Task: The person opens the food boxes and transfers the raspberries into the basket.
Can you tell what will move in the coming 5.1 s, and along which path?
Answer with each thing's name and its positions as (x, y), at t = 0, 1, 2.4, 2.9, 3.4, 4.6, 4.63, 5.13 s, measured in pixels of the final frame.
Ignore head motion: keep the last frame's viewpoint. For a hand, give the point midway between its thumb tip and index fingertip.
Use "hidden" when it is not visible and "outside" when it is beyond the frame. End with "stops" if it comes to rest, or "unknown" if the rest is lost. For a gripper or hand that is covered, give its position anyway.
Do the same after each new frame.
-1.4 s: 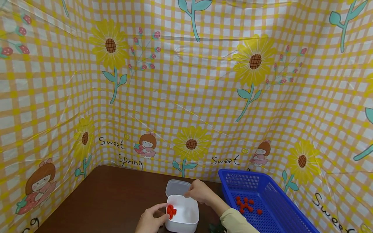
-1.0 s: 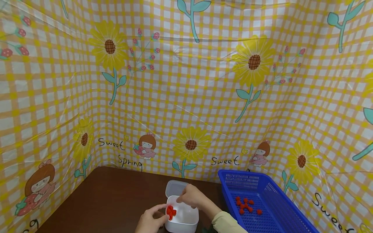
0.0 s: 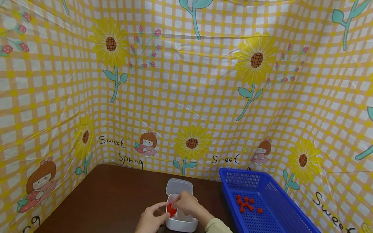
right hand: (184, 206) (185, 209) (187, 210) (187, 205) (197, 191) (240, 180) (241, 180) (254, 185)

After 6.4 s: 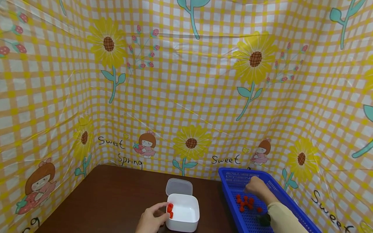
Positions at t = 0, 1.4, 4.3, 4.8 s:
right hand: (256, 187) (207, 184) unknown

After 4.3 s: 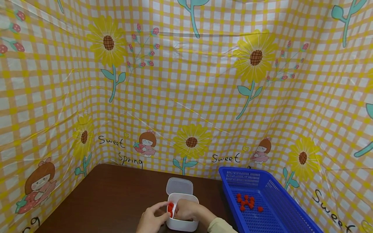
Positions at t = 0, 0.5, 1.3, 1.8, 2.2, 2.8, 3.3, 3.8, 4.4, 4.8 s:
red raspberry: (171, 215) (171, 215) (172, 214) (175, 207) (191, 192) (211, 184) (220, 183) (233, 186) (246, 198) (251, 206)

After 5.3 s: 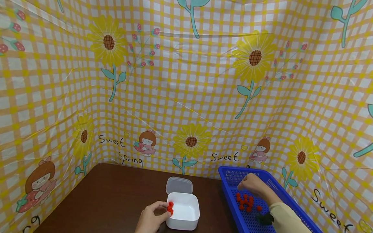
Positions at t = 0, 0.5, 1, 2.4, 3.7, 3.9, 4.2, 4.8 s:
right hand: (251, 187) (228, 183) (210, 184) (186, 202) (187, 210) (186, 211) stops

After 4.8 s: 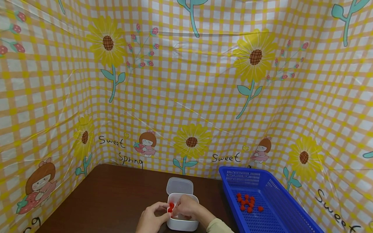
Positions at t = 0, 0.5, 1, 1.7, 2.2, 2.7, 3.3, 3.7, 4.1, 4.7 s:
red raspberry: hidden hidden hidden (174, 203) (188, 191) (205, 183) (227, 184) (236, 189) (240, 196) (251, 209)
right hand: (185, 213) (185, 212) (186, 212) (188, 203) (200, 191) (218, 183) (238, 184) (248, 190) (255, 196) (264, 197)

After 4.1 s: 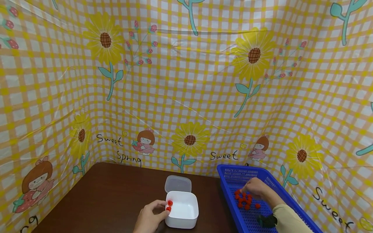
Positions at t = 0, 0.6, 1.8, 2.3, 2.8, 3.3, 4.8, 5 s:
red raspberry: (238, 192) (248, 204) stops
right hand: (252, 191) (260, 192) (227, 177) (211, 182) (200, 187) (190, 194) (180, 211) (180, 211)

